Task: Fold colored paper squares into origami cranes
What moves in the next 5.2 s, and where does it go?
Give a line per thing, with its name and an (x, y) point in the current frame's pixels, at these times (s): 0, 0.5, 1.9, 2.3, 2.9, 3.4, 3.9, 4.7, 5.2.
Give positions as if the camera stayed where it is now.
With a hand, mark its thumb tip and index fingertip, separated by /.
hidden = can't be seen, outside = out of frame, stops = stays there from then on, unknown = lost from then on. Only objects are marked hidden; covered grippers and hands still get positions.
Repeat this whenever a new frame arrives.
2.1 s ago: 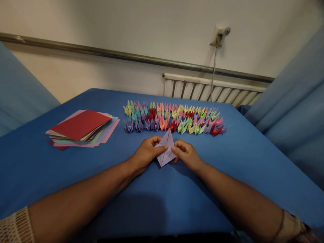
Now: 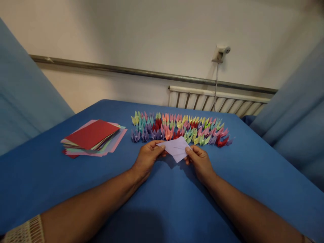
lavender folded origami paper: (176, 148) (171, 152) (172, 156) (174, 154) (169, 151) (172, 152) (173, 149) (173, 149) (173, 144)
left hand: (167, 146)/(166, 143) (171, 149)/(171, 148) (162, 140)/(164, 149) (172, 150)/(173, 152) (169, 147)/(169, 148) (170, 147)/(172, 150) (163, 140)/(165, 147) (169, 145)/(164, 157) (168, 145)/(168, 147)
right hand: (186, 148)/(186, 157) (176, 157)/(179, 165) (175, 160)/(174, 160) (176, 158)/(175, 158) (179, 153)/(180, 157) (177, 156)/(180, 160) (180, 151)/(183, 158) (180, 153)/(182, 159) (182, 150)/(183, 154)

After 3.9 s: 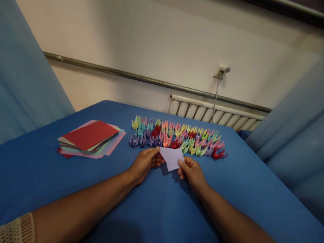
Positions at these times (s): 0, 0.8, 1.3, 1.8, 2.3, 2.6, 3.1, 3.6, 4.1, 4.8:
lavender folded origami paper: (172, 157) (171, 157) (171, 152) (171, 157) (174, 155) (170, 164) (173, 166) (173, 164) (174, 165) (172, 163)
left hand: (162, 147)/(164, 154) (168, 152)/(162, 164) (167, 153)/(166, 155) (168, 159)/(169, 154) (166, 162)/(167, 143) (158, 165)/(167, 156) (169, 175)/(172, 171) (170, 167)/(168, 170) (168, 170)/(173, 171) (172, 178)/(179, 177)
right hand: (178, 160)/(181, 167) (178, 161)/(179, 168) (181, 158)/(181, 163) (180, 164)/(179, 159) (178, 164)/(177, 159) (175, 173)/(171, 167) (178, 174)/(178, 173) (179, 171)/(180, 173) (182, 170)/(179, 165) (177, 162)/(176, 161)

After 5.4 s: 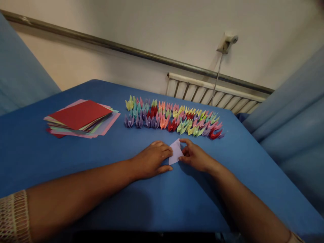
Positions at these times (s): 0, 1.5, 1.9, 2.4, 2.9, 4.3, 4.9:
lavender folded origami paper: (174, 153) (174, 156) (172, 155) (171, 155) (171, 154) (173, 163) (173, 163)
left hand: (173, 170)/(176, 157) (170, 165)/(168, 164) (169, 162)/(166, 165) (166, 163)/(169, 163) (167, 157)/(167, 159) (171, 166)/(170, 163) (169, 159)/(168, 162)
right hand: (181, 160)/(176, 145) (183, 165)/(175, 157) (176, 159)/(178, 161) (175, 158)/(172, 151) (175, 160)/(176, 157) (175, 166)/(174, 159) (173, 157)/(174, 160)

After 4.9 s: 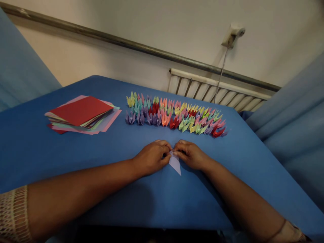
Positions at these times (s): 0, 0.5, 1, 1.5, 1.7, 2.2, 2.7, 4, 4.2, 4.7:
lavender folded origami paper: (174, 161) (173, 159) (172, 158) (172, 158) (172, 158) (171, 158) (172, 147) (172, 146) (173, 146) (170, 142)
left hand: (170, 156)/(170, 159) (168, 155)/(169, 156) (165, 165)/(170, 160) unknown
right hand: (174, 154)/(175, 157) (173, 152)/(176, 152) (175, 151)/(177, 152) (175, 151)/(177, 150) (176, 151)/(177, 151) (173, 155)/(176, 153) (176, 149)/(177, 142) (177, 141)/(181, 150) (177, 141)/(181, 151) (169, 157)/(172, 146)

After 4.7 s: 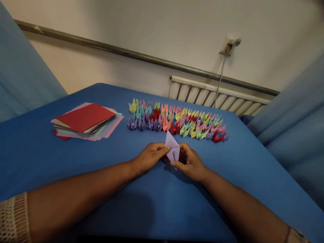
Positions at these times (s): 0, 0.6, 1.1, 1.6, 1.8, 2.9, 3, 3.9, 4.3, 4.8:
lavender folded origami paper: (172, 148) (173, 150) (177, 145) (177, 147) (179, 146) (172, 140) (172, 140) (172, 142) stops
left hand: (173, 148)/(173, 157) (175, 158)/(175, 153) (174, 155)/(174, 135) (176, 153)/(178, 139) (175, 153)/(178, 140) (170, 145)/(170, 133) (171, 147)/(170, 133) (173, 150)/(171, 136) (172, 147)/(170, 135) (173, 149)/(172, 137)
right hand: (171, 163)/(174, 152) (179, 145)/(177, 153) (182, 142)/(178, 148) (183, 141)/(182, 150) (184, 141)/(183, 150) (182, 144)/(179, 149) (181, 144)/(179, 149) (181, 145)/(179, 150) (180, 145)/(178, 150) (177, 152)/(178, 139)

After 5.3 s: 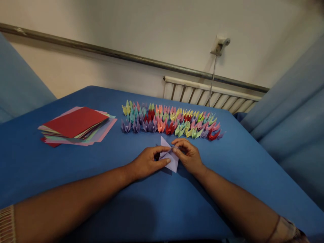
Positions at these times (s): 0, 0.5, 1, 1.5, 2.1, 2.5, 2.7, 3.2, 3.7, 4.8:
lavender folded origami paper: (169, 155) (166, 150) (163, 158) (164, 161) (168, 153) (165, 157) (166, 159) (167, 162) (170, 156) (168, 161)
left hand: (171, 160)/(173, 151) (167, 147)/(169, 150) (168, 148)/(172, 150) (169, 151)/(171, 153) (166, 143)/(170, 146) (172, 152)/(169, 156) (172, 154)/(168, 157) (172, 161)/(169, 162) (173, 166)/(170, 159) (170, 156)/(164, 159)
right hand: (174, 149)/(174, 150) (178, 143)/(174, 146) (169, 153)/(173, 150) (167, 155)/(173, 157) (173, 147)/(178, 151) (170, 152)/(176, 156) (170, 153)/(174, 159) (179, 142)/(177, 152) (175, 144)/(177, 152) (167, 155)/(170, 158)

